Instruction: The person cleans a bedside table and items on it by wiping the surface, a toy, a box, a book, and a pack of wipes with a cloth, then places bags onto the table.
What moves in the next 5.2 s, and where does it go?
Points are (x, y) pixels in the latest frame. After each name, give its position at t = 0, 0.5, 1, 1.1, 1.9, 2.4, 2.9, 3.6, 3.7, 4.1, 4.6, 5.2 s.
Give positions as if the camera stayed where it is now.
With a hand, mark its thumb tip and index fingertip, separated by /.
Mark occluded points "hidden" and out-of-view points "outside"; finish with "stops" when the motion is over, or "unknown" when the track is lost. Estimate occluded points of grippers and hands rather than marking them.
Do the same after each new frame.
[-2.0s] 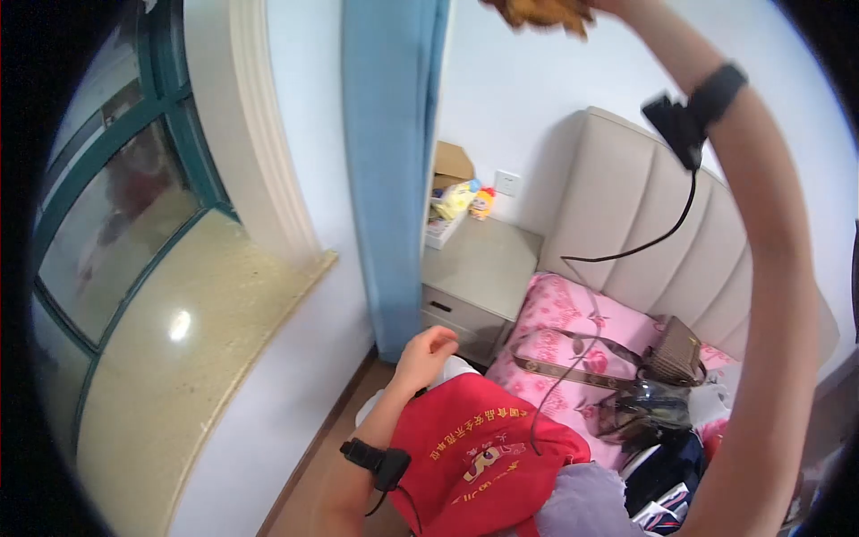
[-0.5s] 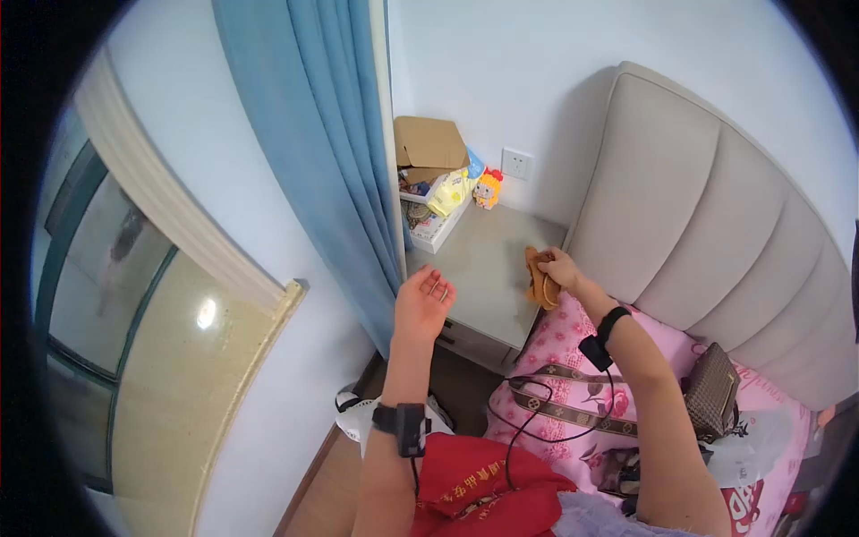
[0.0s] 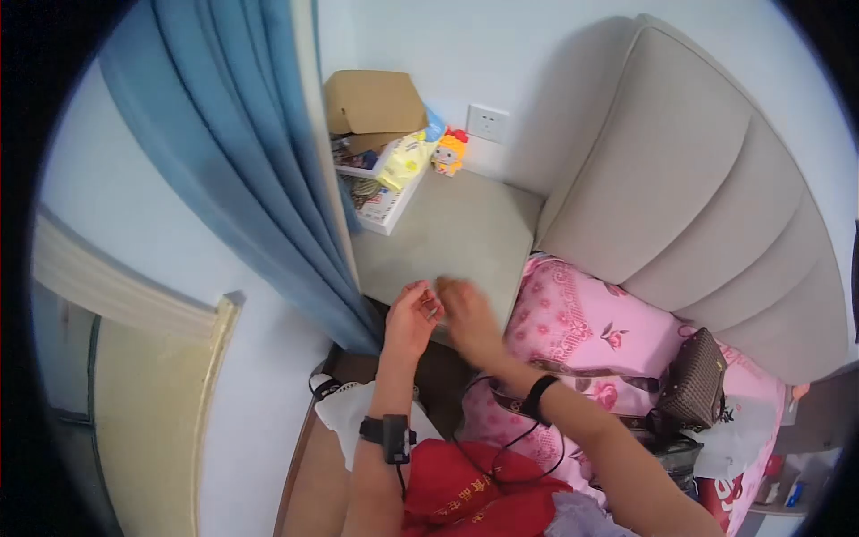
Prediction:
brown cleaning cloth: (443, 289) (507, 280) (455, 268) (425, 272) (513, 271) (516, 245) (520, 210) (469, 185) (467, 185) (459, 293) (500, 250) (456, 248)
left hand: (420, 290)/(421, 290) (407, 301)/(407, 303) (427, 281)/(427, 283) (429, 279)/(431, 280) (410, 283)/(410, 285) (401, 291)/(401, 294) (416, 283)/(416, 286) (427, 273)/(430, 276) (430, 273)/(433, 275) (419, 272)/(422, 274) (381, 276)/(392, 281) (348, 291)/(357, 286)
right hand: (460, 313)/(455, 282) (505, 285)/(525, 263) (464, 291)/(454, 267) (452, 284)/(439, 260) (504, 294)/(514, 266) (514, 258)/(523, 236) (513, 223)/(527, 204) (468, 183)/(470, 168) (463, 184)/(461, 169) (426, 303)/(415, 292) (504, 271)/(506, 249) (465, 267)/(460, 246)

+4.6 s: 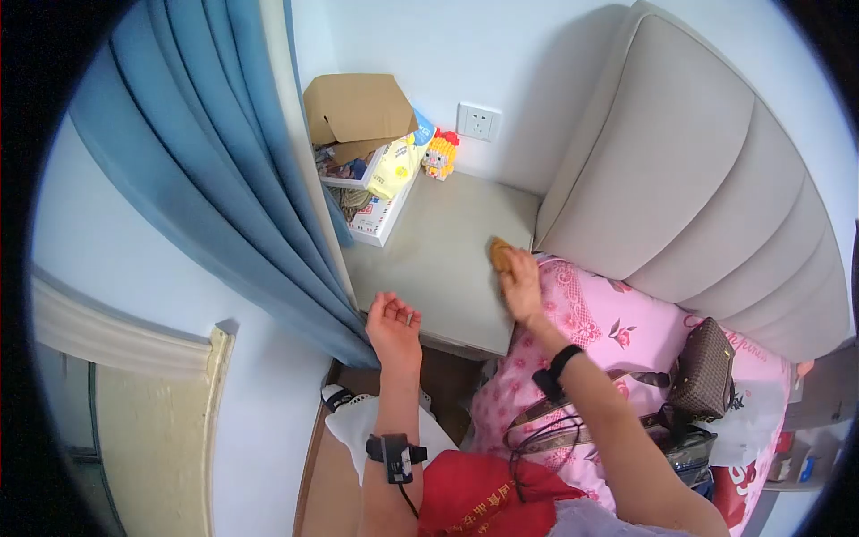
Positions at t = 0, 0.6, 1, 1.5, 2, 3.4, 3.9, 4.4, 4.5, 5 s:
brown cleaning cloth: (501, 255) (455, 257) (385, 279) (466, 336) (525, 251) (472, 219) (469, 214) (518, 192) (516, 191) (448, 182)
yellow block doll with red bow: (440, 154) (440, 154) (440, 154) (440, 154) (440, 154) (418, 234) (400, 270) (388, 279) stops
blue curtain: (215, 175) (215, 175) (205, 209) (229, 226) (193, 159) stops
left hand: (379, 294)/(391, 298) (345, 312)/(354, 304) (294, 321)/(288, 317) (310, 312)/(307, 305) (372, 284)/(383, 272) (399, 271)/(383, 260) (392, 271)/(387, 264) (372, 276)/(380, 274) stops
right hand: (506, 277)/(506, 254) (466, 276)/(459, 255) (356, 302)/(343, 289) (480, 355)/(456, 348) (530, 276)/(525, 254) (421, 236)/(436, 216) (469, 233)/(471, 209) (513, 206)/(523, 188) (512, 200)/(521, 183) (429, 177)/(427, 160)

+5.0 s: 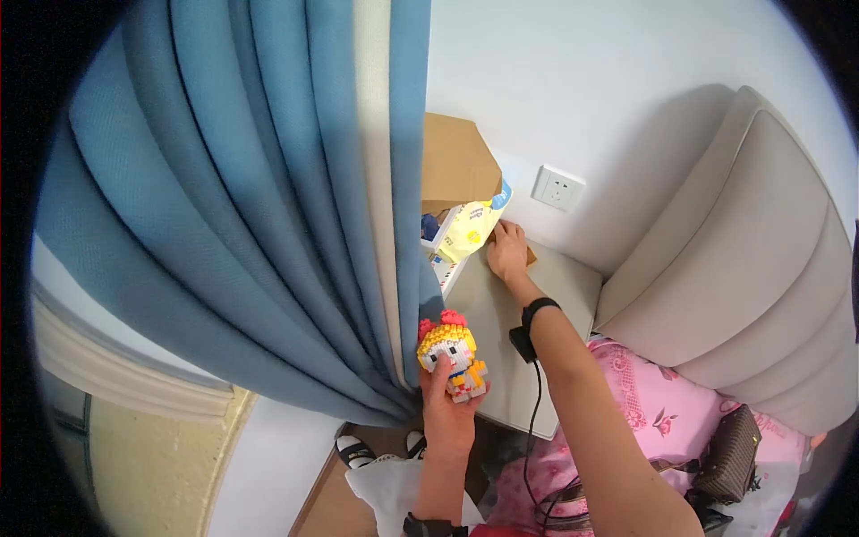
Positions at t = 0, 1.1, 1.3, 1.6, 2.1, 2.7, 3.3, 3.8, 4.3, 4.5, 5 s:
brown cleaning cloth: (517, 250) (541, 316) (571, 275) (483, 415) (572, 294) (534, 367) (516, 408) (528, 396) (522, 390) (531, 342) (527, 409)
left hand: (437, 360)/(445, 351) (422, 360)/(437, 345) (421, 355)/(437, 341) (418, 359)/(432, 345) (421, 357)/(437, 343) (419, 360)/(435, 344) (424, 361)/(440, 348) (423, 360)/(440, 347) (425, 358)/(443, 345) (419, 364)/(437, 350) (429, 361)/(445, 347)
right hand: (496, 241)/(496, 222) (550, 332)/(535, 314) (563, 289)/(558, 265) (465, 434)/(442, 417) (576, 313)/(576, 290) (548, 386)/(537, 364) (518, 415)/(500, 390) (534, 406)/(527, 379) (517, 396)/(507, 367) (539, 370)/(533, 338) (487, 414)/(483, 387)

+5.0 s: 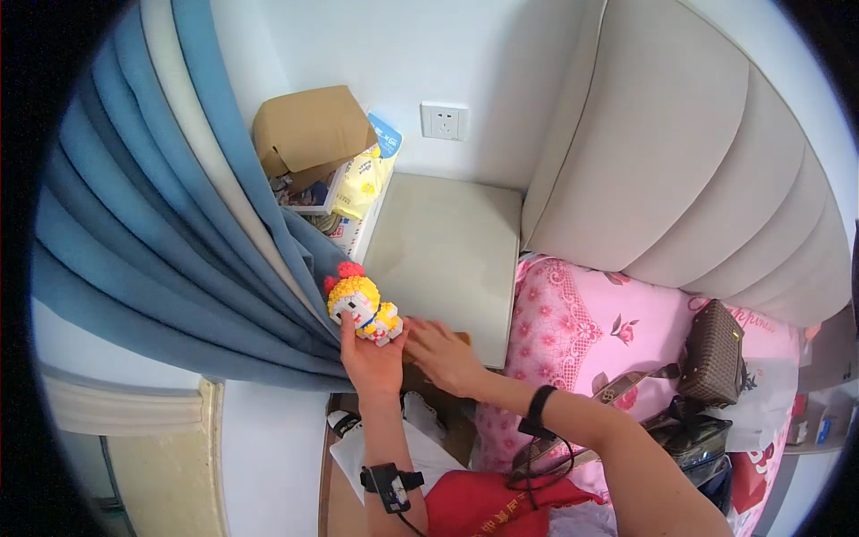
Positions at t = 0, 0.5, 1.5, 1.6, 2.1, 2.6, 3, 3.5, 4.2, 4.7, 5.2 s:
brown cleaning cloth: (454, 342) (505, 255) (460, 293) (478, 270) (496, 208) (453, 249) (441, 191) (400, 217) (413, 336) (434, 292) (357, 292)
yellow block doll with red bow: (360, 303) (366, 300) (360, 306) (357, 309) (348, 309) (353, 311) (354, 303) (329, 310) (301, 325) (267, 371) (257, 372)
blue curtain: (161, 222) (161, 222) (161, 222) (161, 222) (161, 222) (161, 222) (161, 222) (161, 222) (127, 249) (116, 310) (121, 331)
left hand: (339, 317)/(355, 300) (346, 311)/(363, 296) (338, 317)/(357, 303) (336, 320)/(355, 304) (328, 323)/(346, 306) (333, 324)/(349, 308) (333, 317)/(351, 300) (308, 328)/(326, 305) (288, 341)/(294, 323) (263, 368)/(260, 382) (252, 369)/(252, 387)
right hand: (422, 355)/(410, 330) (488, 281)/(508, 248) (461, 312)/(445, 285) (470, 288)/(468, 257) (476, 204)/(478, 188) (457, 274)/(444, 252) (435, 200)/(439, 177) (390, 230)/(387, 204) (421, 360)/(391, 349) (416, 307)/(421, 277) (344, 304)/(341, 277)

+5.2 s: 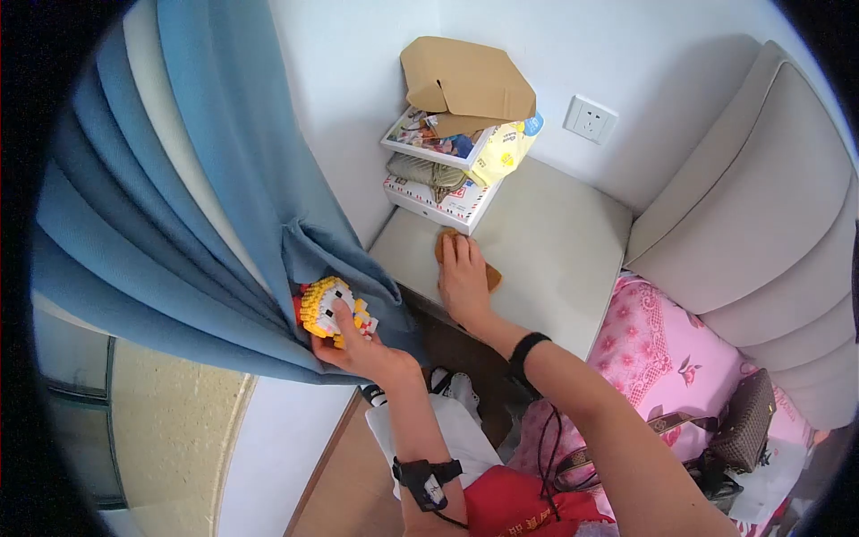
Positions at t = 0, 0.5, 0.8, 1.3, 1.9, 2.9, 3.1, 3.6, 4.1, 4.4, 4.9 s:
brown cleaning cloth: (463, 258) (423, 229) (413, 249) (433, 268) (571, 354) (573, 326) (559, 360) (539, 357) (442, 315) (551, 404) (590, 405)
yellow block doll with red bow: (334, 309) (329, 309) (330, 310) (331, 307) (347, 303) (370, 295) (376, 294) (380, 292) (387, 292) (425, 281) (519, 318)
blue curtain: (174, 215) (175, 207) (177, 202) (178, 212) (220, 191) (240, 189) (244, 183) (244, 179) (229, 156) (268, 150) (325, 119)
left hand: (335, 303)/(319, 324) (331, 303)/(316, 320) (330, 305)/(318, 320) (337, 303)/(317, 318) (361, 301)/(332, 310) (383, 296)/(351, 301) (389, 296)/(359, 300) (394, 294)/(361, 299) (399, 295)/(366, 295) (440, 293)/(407, 282) (526, 342)/(503, 299)
right hand: (444, 266)/(451, 236) (394, 235)/(387, 216) (380, 269)/(368, 254) (409, 305)/(395, 297) (552, 385)/(537, 374) (588, 341)/(580, 324) (577, 376)/(568, 356) (556, 369)/(533, 350) (462, 331)/(447, 314) (562, 406)/(548, 386) (588, 414)/(579, 382)

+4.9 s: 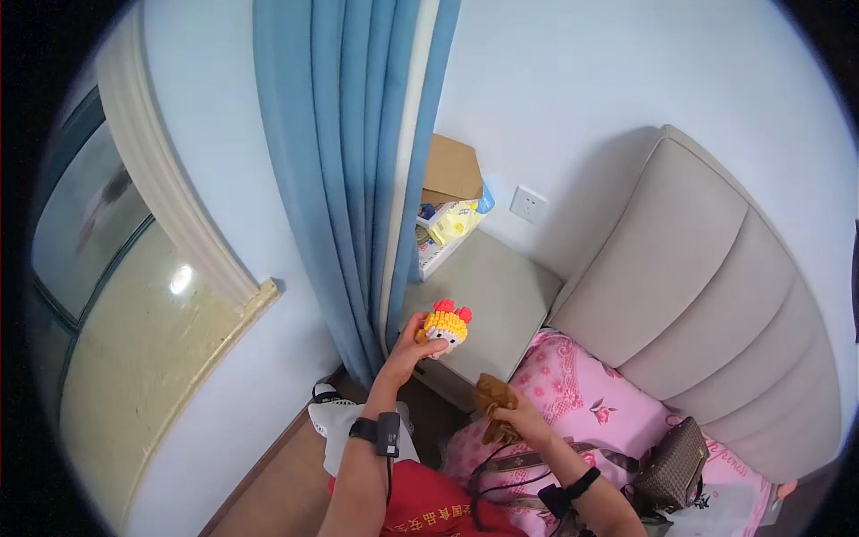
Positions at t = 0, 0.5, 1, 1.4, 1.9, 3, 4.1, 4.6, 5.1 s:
brown cleaning cloth: (495, 405) (481, 366) (475, 331) (442, 318) (462, 292) (525, 283) (379, 291) (383, 307) (385, 304)
yellow block doll with red bow: (444, 328) (476, 335) (469, 302) (443, 287) (456, 262) (531, 259) (444, 242) (485, 261) (520, 248)
blue curtain: (349, 181) (349, 181) (349, 181) (303, 168) (253, 203) (317, 170) (318, 180) (326, 178) (326, 179)
left hand: (446, 342)/(437, 316) (466, 360)/(470, 334) (430, 289)/(427, 286) (322, 281)/(322, 284) (301, 300)/(302, 293) (331, 293)/(334, 282) (360, 276)/(355, 276) (363, 280)/(364, 281) (366, 280)/(364, 282)
right hand: (492, 411)/(488, 389) (480, 367)/(476, 344) (475, 328)/(472, 309) (440, 321)/(438, 302) (458, 296)/(455, 277) (528, 277)/(531, 264) (373, 287)/(374, 275) (481, 252)/(509, 244) (517, 256)/(532, 233)

